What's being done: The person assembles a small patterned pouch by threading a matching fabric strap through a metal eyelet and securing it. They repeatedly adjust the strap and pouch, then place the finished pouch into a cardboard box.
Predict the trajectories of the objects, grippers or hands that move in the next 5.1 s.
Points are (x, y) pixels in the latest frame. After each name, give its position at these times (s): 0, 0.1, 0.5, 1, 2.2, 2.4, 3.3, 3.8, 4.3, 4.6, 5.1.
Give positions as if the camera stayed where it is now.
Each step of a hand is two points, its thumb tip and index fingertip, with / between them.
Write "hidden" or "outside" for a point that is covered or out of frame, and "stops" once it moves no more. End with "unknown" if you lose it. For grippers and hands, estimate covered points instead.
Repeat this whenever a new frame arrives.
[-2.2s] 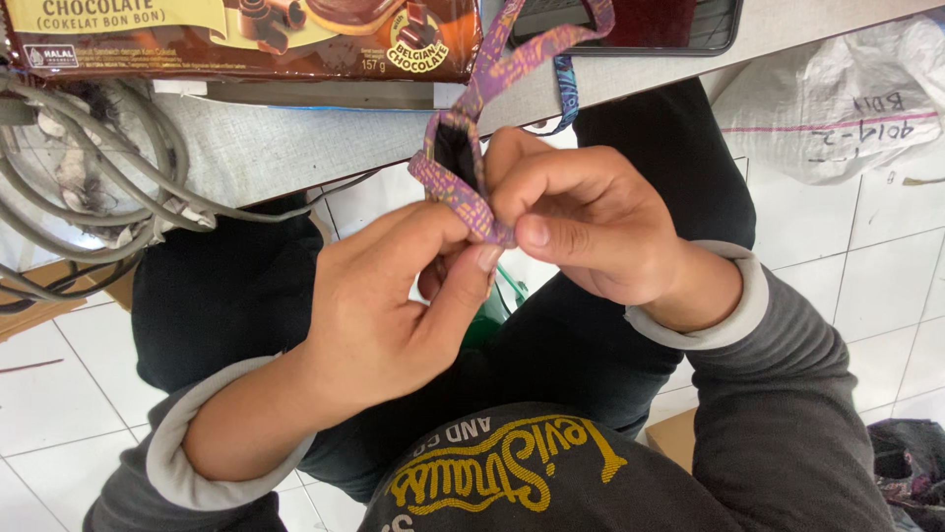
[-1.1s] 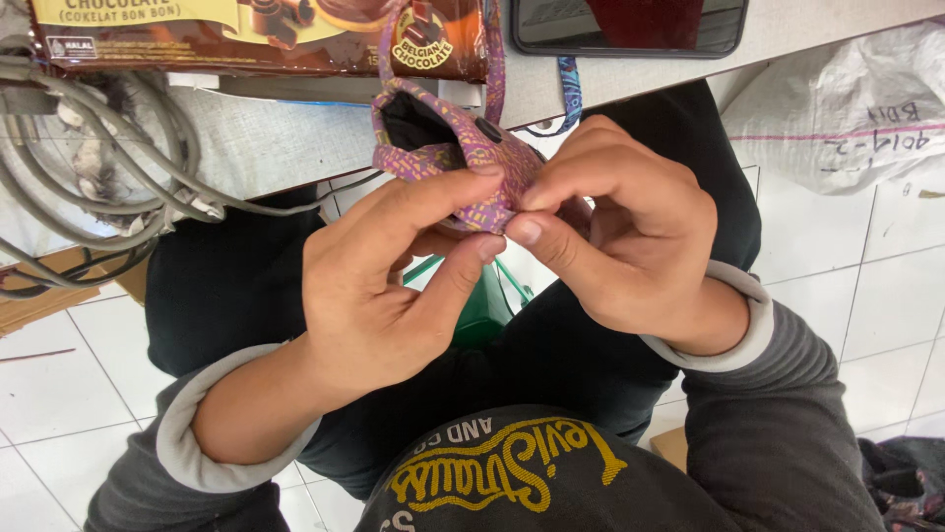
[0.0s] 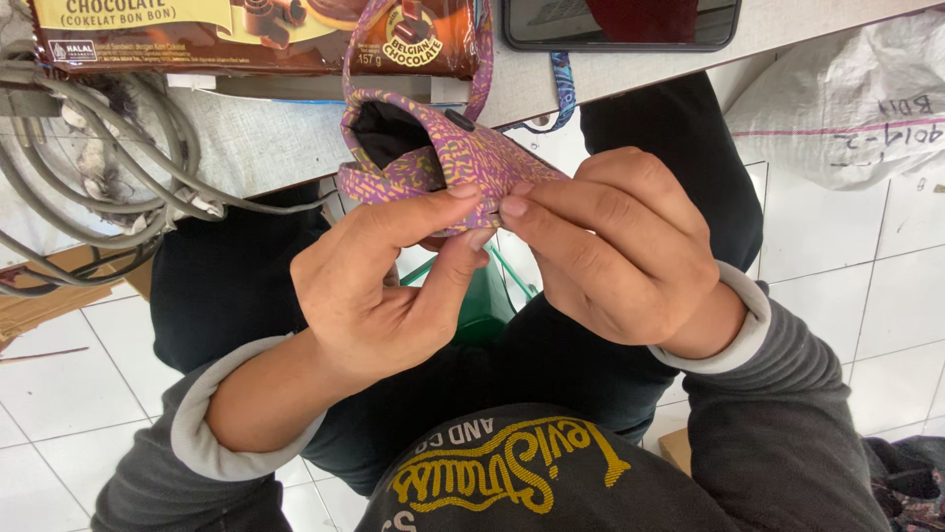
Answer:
purple patterned fabric pouch with strap: (450, 166) (449, 164) (455, 160) (458, 169) (438, 166) (444, 168) (434, 177) (436, 165) (434, 161) (423, 163) (435, 169)
left hand: (478, 229)/(458, 192) (477, 227)/(458, 191) (478, 230)/(473, 185) (484, 237)/(483, 217) (475, 234)/(473, 218) (469, 241)/(472, 231) (471, 246)/(468, 244) (470, 237)/(461, 230) (457, 222)/(421, 185) (453, 219)/(438, 192) (460, 226)/(437, 159)
right hand: (512, 200)/(514, 193) (509, 208)/(517, 202) (506, 207)/(515, 196) (505, 232)/(518, 222) (496, 220)/(516, 214) (503, 224)/(505, 213) (505, 235)/(513, 234) (507, 226)/(511, 225) (453, 209)/(487, 198) (464, 202)/(470, 180) (499, 187)/(501, 177)

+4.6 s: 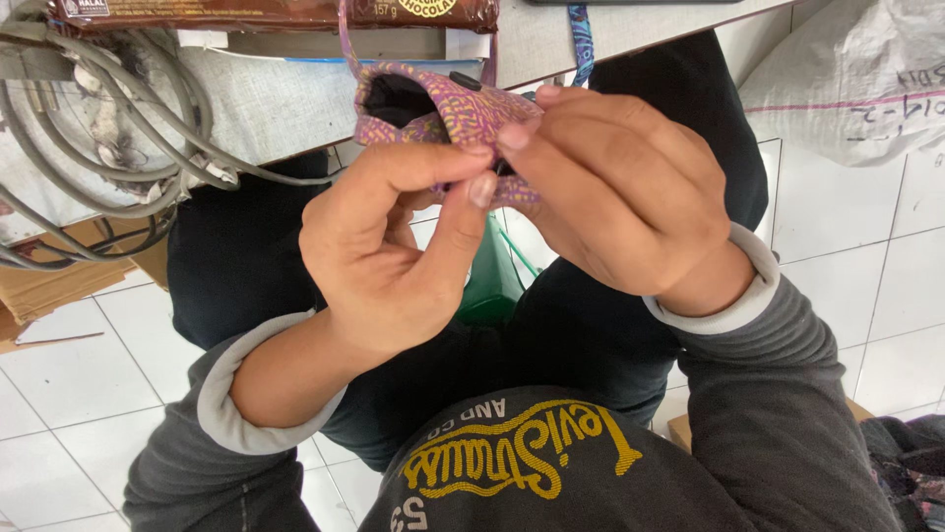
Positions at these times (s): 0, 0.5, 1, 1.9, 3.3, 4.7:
left hand: (482, 188)/(468, 158) (490, 194)/(472, 118) (481, 180)/(430, 119) (486, 169)/(435, 173) (448, 152)/(410, 118) (427, 121)/(426, 104)
right hand: (495, 168)/(507, 140) (533, 152)/(539, 139) (496, 185)/(523, 148) (502, 154)/(516, 116) (478, 153)/(493, 112) (456, 220)/(478, 213)

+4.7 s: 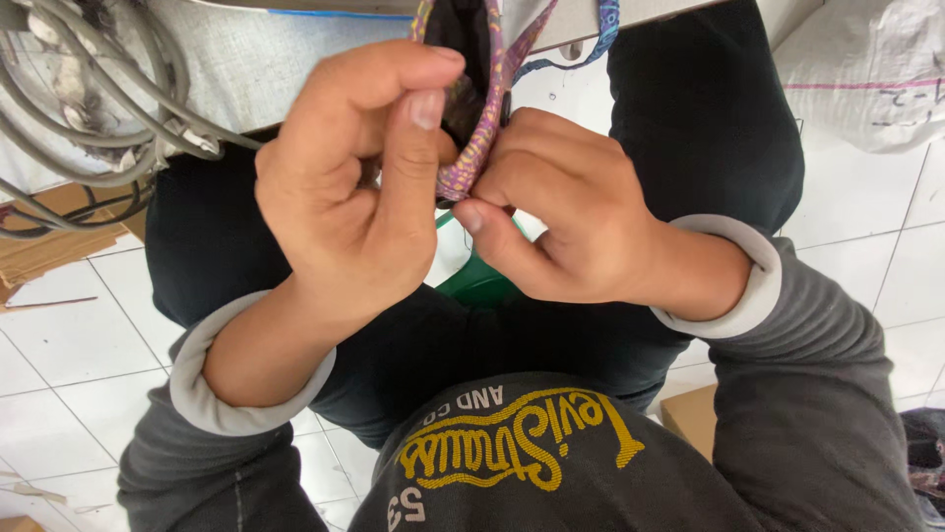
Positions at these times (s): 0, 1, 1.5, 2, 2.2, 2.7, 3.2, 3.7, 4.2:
purple patterned fabric pouch with strap: (470, 106) (481, 80) (459, 116) (552, 152) (551, 169) (595, 259) (541, 256) (575, 169) (498, 225)
left hand: (431, 96)/(431, 77) (479, 163)/(482, 100) (427, 90)/(394, 53) (504, 224)/(508, 141) (500, 234)/(514, 182) (448, 246)/(470, 194) (499, 249)/(527, 159) (537, 252)/(484, 146) (508, 261)/(479, 164)
right hand: (459, 210)/(484, 203) (509, 144)/(557, 106) (497, 170)/(523, 160) (587, 196)/(618, 134) (593, 221)/(605, 157) (625, 225)/(617, 199) (549, 261)/(517, 211) (588, 203)/(636, 155) (521, 304)/(514, 241)

